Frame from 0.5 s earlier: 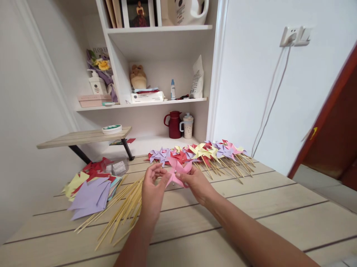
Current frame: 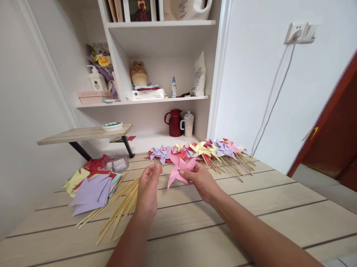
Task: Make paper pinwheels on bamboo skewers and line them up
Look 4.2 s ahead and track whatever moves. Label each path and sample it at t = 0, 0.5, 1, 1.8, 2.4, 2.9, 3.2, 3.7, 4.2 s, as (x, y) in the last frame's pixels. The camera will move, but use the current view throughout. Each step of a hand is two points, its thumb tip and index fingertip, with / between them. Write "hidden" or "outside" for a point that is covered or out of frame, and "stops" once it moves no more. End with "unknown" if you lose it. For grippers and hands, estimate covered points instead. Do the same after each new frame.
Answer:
pink paper pinwheel: (180, 170) (179, 173) (180, 179) (188, 165) (181, 176) stops
left hand: (159, 165)/(161, 167) (176, 175)/(173, 175) (174, 177)/(176, 177) (158, 171)/(161, 173) (126, 178)/(130, 178) (139, 184)/(140, 185) (149, 190)/(146, 190) (146, 190)/(145, 190) (142, 185)/(143, 187)
right hand: (179, 172)/(184, 172) (177, 176)/(182, 177) (182, 176)/(179, 179) (189, 166)/(194, 166) (180, 177)/(188, 175) (179, 177)/(185, 175) stops

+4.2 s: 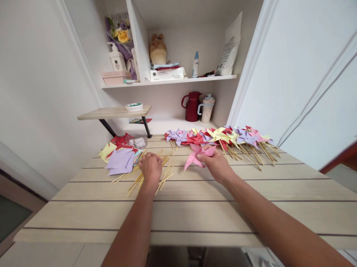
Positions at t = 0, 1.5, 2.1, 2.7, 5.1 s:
pink paper pinwheel: (197, 155) (227, 136) (223, 135) (218, 137) (213, 141)
bamboo skewer: hidden (203, 170) (223, 191) (199, 177) (126, 196)
left hand: (159, 160)/(161, 162) (199, 173)/(201, 177) (217, 192)/(223, 184) (195, 178)/(194, 181) (146, 201)/(151, 201)
right hand: (197, 155)/(201, 156) (223, 134)/(226, 138) (221, 135)/(226, 139) (216, 138)/(219, 139) (212, 141)/(214, 141)

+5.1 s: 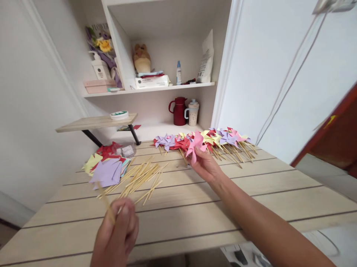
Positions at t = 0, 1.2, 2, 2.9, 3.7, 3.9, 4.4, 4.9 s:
pink paper pinwheel: (195, 146) (199, 145) (201, 142) (191, 173) stops
bamboo skewer: (110, 212) (187, 176) (176, 164) (172, 164) (179, 168) (179, 168) (182, 167) (183, 166)
left hand: (133, 214)/(138, 213) (196, 176)/(197, 177) (179, 163)/(181, 160) (170, 168)/(175, 167) (174, 174)/(181, 169) (174, 174)/(182, 168) (176, 175)/(183, 169) (172, 175)/(183, 172)
right hand: (194, 147)/(196, 146) (197, 145)/(198, 146) (200, 143)/(202, 146) (195, 167)/(189, 169) (191, 167)/(190, 168) stops

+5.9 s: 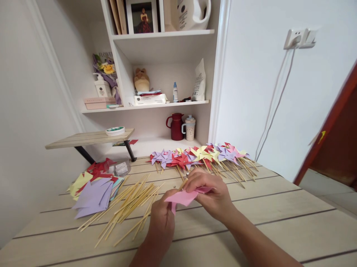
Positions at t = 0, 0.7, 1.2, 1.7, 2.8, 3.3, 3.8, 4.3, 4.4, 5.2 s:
left hand: (173, 200)/(184, 196) (172, 199)/(184, 200) (172, 198)/(182, 206) (171, 198)/(181, 195) (174, 197)/(183, 200) (174, 197)/(183, 204) (172, 200)/(175, 212) (171, 203)/(173, 216) (171, 201)/(174, 214) (173, 199)/(182, 203)
right hand: (185, 191)/(187, 194) (186, 192)/(187, 194) (186, 191)/(187, 195) (185, 191)/(186, 195) (187, 191)/(187, 195) (187, 190)/(187, 195) (186, 190)/(188, 195) (185, 191)/(187, 196) (185, 192)/(190, 195) (184, 194)/(186, 187)

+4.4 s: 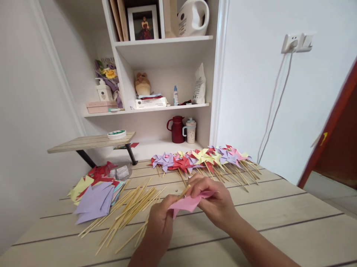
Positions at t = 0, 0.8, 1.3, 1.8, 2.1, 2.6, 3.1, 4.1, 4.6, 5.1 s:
pink paper pinwheel: (189, 202) (186, 194) (191, 193) (192, 191) (189, 182) (186, 175) (179, 184) (182, 191) (182, 198) (182, 201)
bamboo skewer: (181, 196) hidden hidden (179, 197) (175, 189) (158, 181) (165, 196) (164, 198) (159, 186) (175, 190)
left hand: (174, 205)/(176, 220) (176, 204)/(185, 207) (176, 203)/(184, 202) (177, 201)/(183, 206) (174, 193)/(179, 202) (161, 183)/(162, 182) (177, 189)/(172, 187) (176, 193)/(172, 192) (157, 184)/(160, 179) (171, 197)/(176, 185)
right hand: (188, 197)/(193, 200) (187, 198)/(188, 191) (189, 192)/(186, 181) (191, 185)/(188, 176) (188, 179)/(186, 173) (184, 178)/(186, 173) (179, 186)/(186, 188) (183, 192)/(181, 195) (188, 193)/(182, 195) (187, 194)/(180, 198)

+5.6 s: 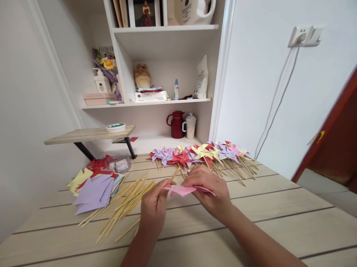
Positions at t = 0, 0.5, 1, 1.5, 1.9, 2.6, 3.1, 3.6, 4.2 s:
bamboo skewer: (170, 181) (176, 183) (179, 181) (182, 181) (181, 181) (177, 187) (174, 189) stops
left hand: (168, 188)/(175, 183) (172, 190)/(180, 193) (172, 190)/(179, 195) (173, 191)/(180, 191) (171, 191)/(179, 188) (167, 196)/(173, 192) (166, 194)/(172, 187) (169, 191)/(172, 186) (168, 192)/(172, 184)
right hand: (188, 185)/(184, 188) (189, 185)/(183, 188) (190, 183)/(186, 186) (190, 183)/(187, 185) (191, 182)/(188, 185) (189, 185)/(189, 189) (190, 186)/(187, 185) (190, 183)/(187, 182) (189, 185)/(184, 180)

